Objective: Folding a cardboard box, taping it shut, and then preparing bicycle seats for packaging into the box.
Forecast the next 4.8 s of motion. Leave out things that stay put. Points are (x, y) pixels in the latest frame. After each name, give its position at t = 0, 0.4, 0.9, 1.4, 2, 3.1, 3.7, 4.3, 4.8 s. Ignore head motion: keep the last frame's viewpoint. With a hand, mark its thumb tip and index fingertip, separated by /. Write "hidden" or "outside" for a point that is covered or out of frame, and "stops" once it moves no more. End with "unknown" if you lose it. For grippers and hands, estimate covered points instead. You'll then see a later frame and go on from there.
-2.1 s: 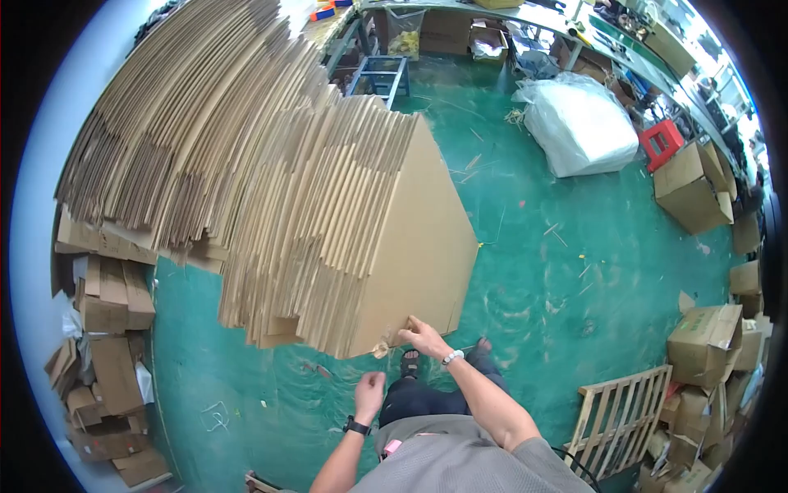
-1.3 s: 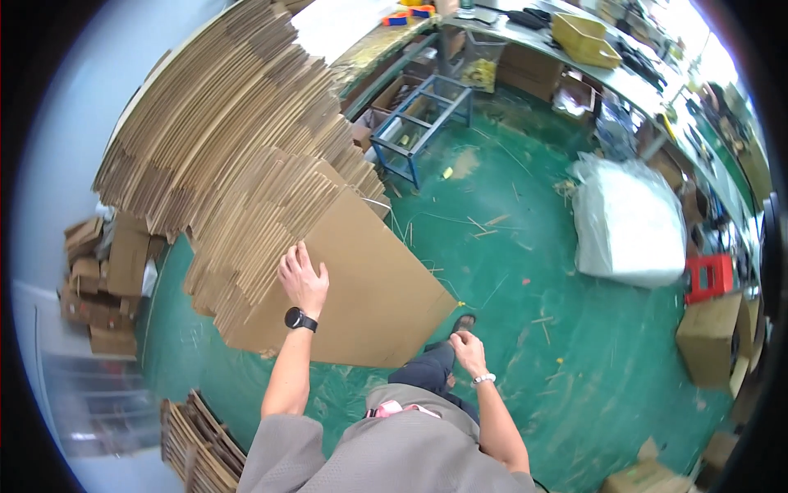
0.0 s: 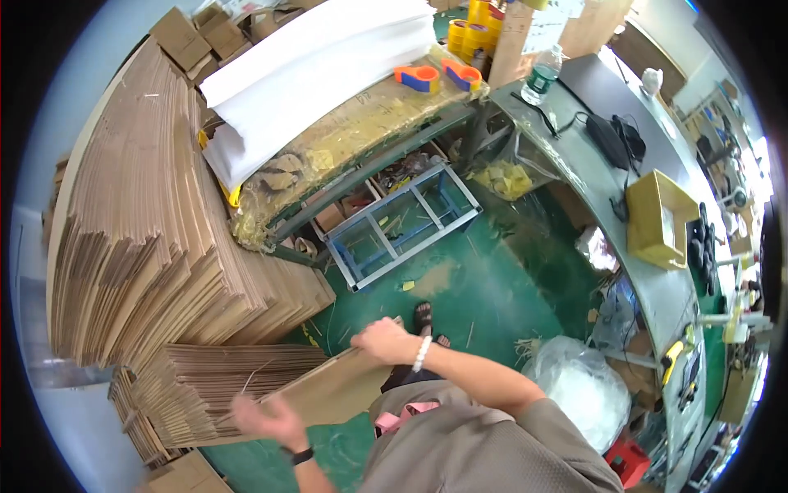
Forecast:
large brown cardboard box: (323, 391) (347, 341) (403, 320) (437, 299) (417, 312) (427, 308) (440, 332) (400, 407) (376, 385)
blue metal frame stand: (404, 226) (404, 226) (404, 226) (404, 226) (404, 226) (404, 226) (404, 226) (405, 239) (418, 243)
left hand: (271, 399)/(251, 399) (252, 392)/(252, 386) (314, 393)/(346, 384) (384, 323)/(398, 319) (417, 278)/(404, 275) (423, 298)/(393, 311) (443, 414)/(437, 414) (444, 457)/(438, 462) (405, 446)/(417, 442)
right hand: (363, 354)/(364, 348) (414, 262)/(411, 255) (471, 240)/(464, 236) (470, 241)/(465, 237) (418, 235)/(414, 230) (419, 229)/(424, 227) (433, 215)/(435, 211) (424, 267)/(417, 266) (432, 284)/(424, 274)

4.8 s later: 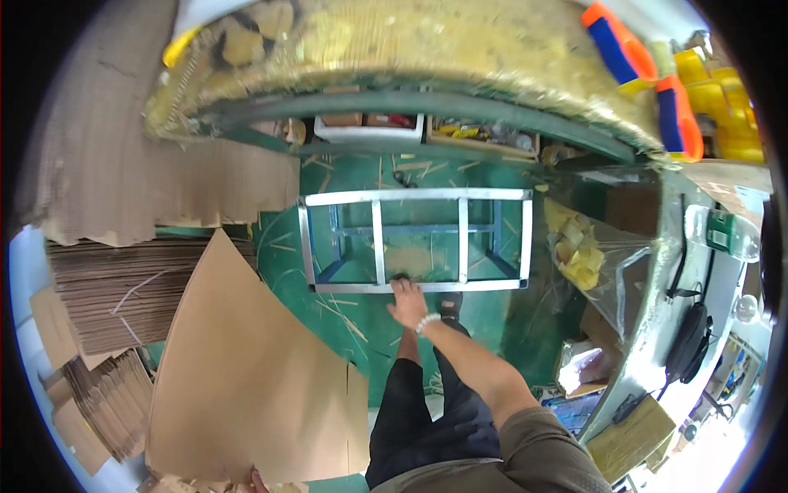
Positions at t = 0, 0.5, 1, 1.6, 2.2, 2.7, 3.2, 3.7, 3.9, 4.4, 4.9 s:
large brown cardboard box: (252, 376) outside (396, 407) (344, 300) (337, 315) (361, 297) (352, 291) (354, 276) (343, 274) (377, 253) (387, 250)
blue metal frame stand: (416, 240) (396, 235) (396, 235) (396, 235) (396, 235) (396, 235) (396, 235) (396, 235) (396, 235) hidden hidden
left hand: (239, 469)/(253, 468) (391, 475)/(379, 457) (510, 457)/(511, 450) (455, 404)/(446, 394) (188, 352)/(182, 340) (261, 319)/(222, 289) (324, 412)/(305, 392) (323, 298)/(301, 289) (322, 297)/(300, 287) (320, 290)/(277, 260) (333, 278)/(303, 243)
right hand: (392, 302)/(393, 281) outside/(501, 486) (623, 364)/(633, 357) (599, 225)/(604, 228) (620, 237)/(620, 234) (499, 261)/(531, 224) (512, 263)/(535, 221) (379, 155)/(336, 82) (405, 185)/(385, 161) (393, 289)/(397, 238) (592, 74)/(606, 66)

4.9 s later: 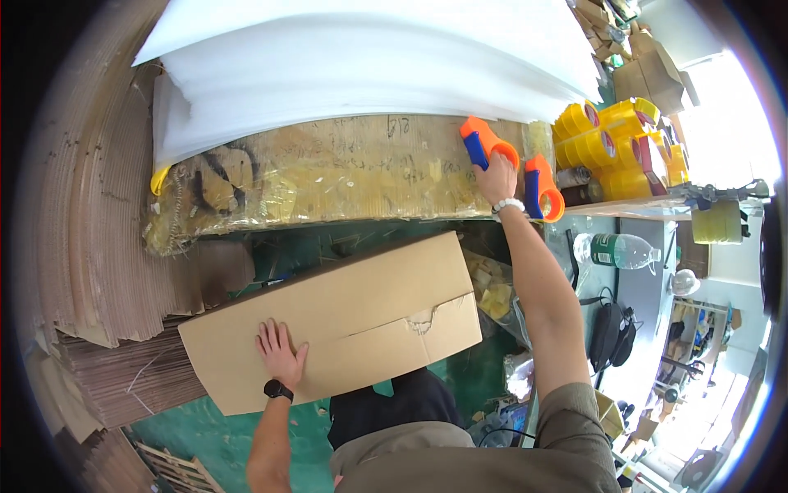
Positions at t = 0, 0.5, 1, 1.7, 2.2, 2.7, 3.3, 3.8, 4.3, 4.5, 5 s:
large brown cardboard box: (339, 320) (317, 335) (312, 335) (321, 338) (334, 337) (300, 357) (237, 383) (287, 352) (269, 366) (277, 367) (311, 354)
orange and blue tape dispenser: (488, 145) (332, 273) (310, 275) (328, 338) (355, 399) (331, 414) (266, 382) (256, 360) (247, 359) (264, 344) (451, 316)
left hand: (305, 344)/(280, 323) (316, 344)/(293, 323) (320, 351)/(299, 334) (315, 346)/(304, 330) (312, 339)/(300, 322) (283, 372)/(288, 365) (203, 385)/(213, 389) (231, 346)/(234, 351) (211, 349)/(228, 354) (211, 338)/(224, 348) (206, 339)/(208, 345)
right hand: (476, 170)/(489, 157) (350, 294)/(343, 257) (281, 265)/(292, 263) (318, 361)/(333, 335) (345, 400)/(355, 387) (349, 439)/(326, 414) (270, 409)/(238, 396) (252, 386)/(233, 369) (243, 386)/(225, 370) (258, 374)/(241, 356) (454, 339)/(430, 320)

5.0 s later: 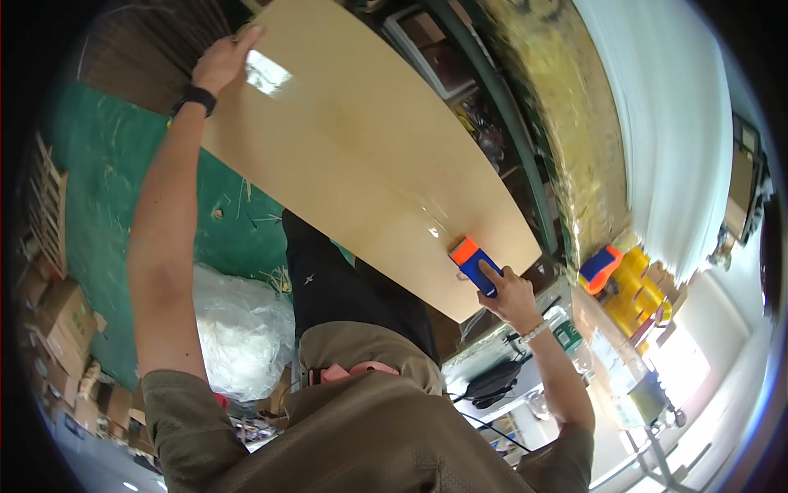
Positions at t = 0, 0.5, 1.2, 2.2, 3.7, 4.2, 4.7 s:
large brown cardboard box: (363, 166) (396, 186) (415, 204) (401, 197) (365, 167) (350, 213) (386, 161)
orange and blue tape dispenser: (477, 266) (480, 270) (502, 280) (507, 287) (601, 218) stops
left hand: (257, 29)/(237, 42) (460, 221)/(470, 193) (442, 213)/(452, 182) (452, 215)/(462, 186) (243, 50)/(217, 41) (137, 118)/(166, 109) (109, 164)/(142, 142)
right hand: (481, 290)/(482, 258) (480, 293)/(483, 266) (473, 273)/(478, 268) (494, 300)/(496, 280) (507, 274)/(490, 277) (471, 376)/(461, 358) (425, 375)/(423, 363)

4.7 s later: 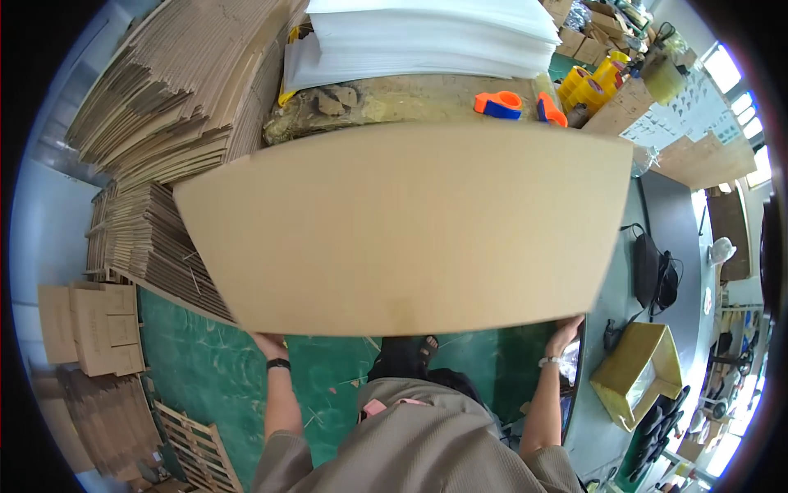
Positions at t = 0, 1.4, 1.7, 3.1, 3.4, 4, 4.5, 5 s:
large brown cardboard box: (406, 232) (420, 222) (518, 266) stops
black bag and cap bundle: (655, 274) (655, 274) (655, 274) (647, 265) (652, 277) (696, 440) outside outside
left hand: (246, 327)/(263, 316) (398, 274)/(402, 263) (516, 251)/(526, 272) (627, 246)/(613, 254) (632, 237)/(620, 253) (700, 416)/(687, 418) outside outside
right hand: (573, 313)/(566, 310) (457, 270)/(458, 280) (514, 244)/(513, 246) (625, 271)/(633, 277) (637, 263)/(642, 266) (695, 453)/(696, 461) outside outside

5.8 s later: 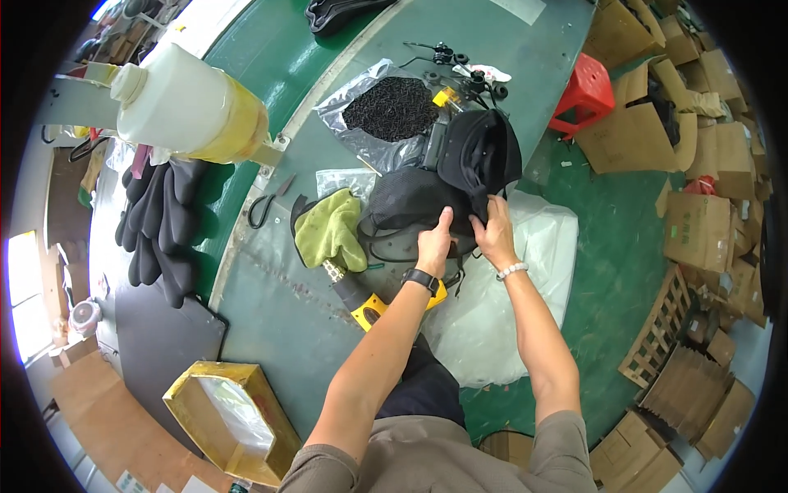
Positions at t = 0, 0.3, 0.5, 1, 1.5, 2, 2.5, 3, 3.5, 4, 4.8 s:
yellow taped cardboard tray: (232, 419) (232, 419) (232, 419) (233, 422) (236, 419) (261, 432) (257, 443) stops
clear plastic bag: (238, 413) (238, 413) (238, 413) (238, 413) (238, 413) (238, 413) (261, 435) (271, 425) (270, 427) (254, 455) (246, 480)
left hand: (448, 212)/(449, 232) (436, 251)/(435, 257) (429, 262)/(412, 257) (263, 434)/(246, 434) (286, 451)/(281, 451) (309, 475)/(305, 474) (294, 474)/(279, 466) (283, 424)/(280, 419) (281, 438)/(268, 428) (295, 453)/(277, 424) (260, 475)/(263, 471)
right hand: (475, 217)/(485, 200) (481, 243)/(502, 214) (477, 249)/(500, 219) (460, 316)/(469, 301) (285, 392)/(279, 372) (296, 423)/(271, 413) (289, 418)/(280, 411) (302, 407)/(303, 385) (298, 402)/(303, 401) (274, 429)/(278, 430) (251, 473)/(254, 472)

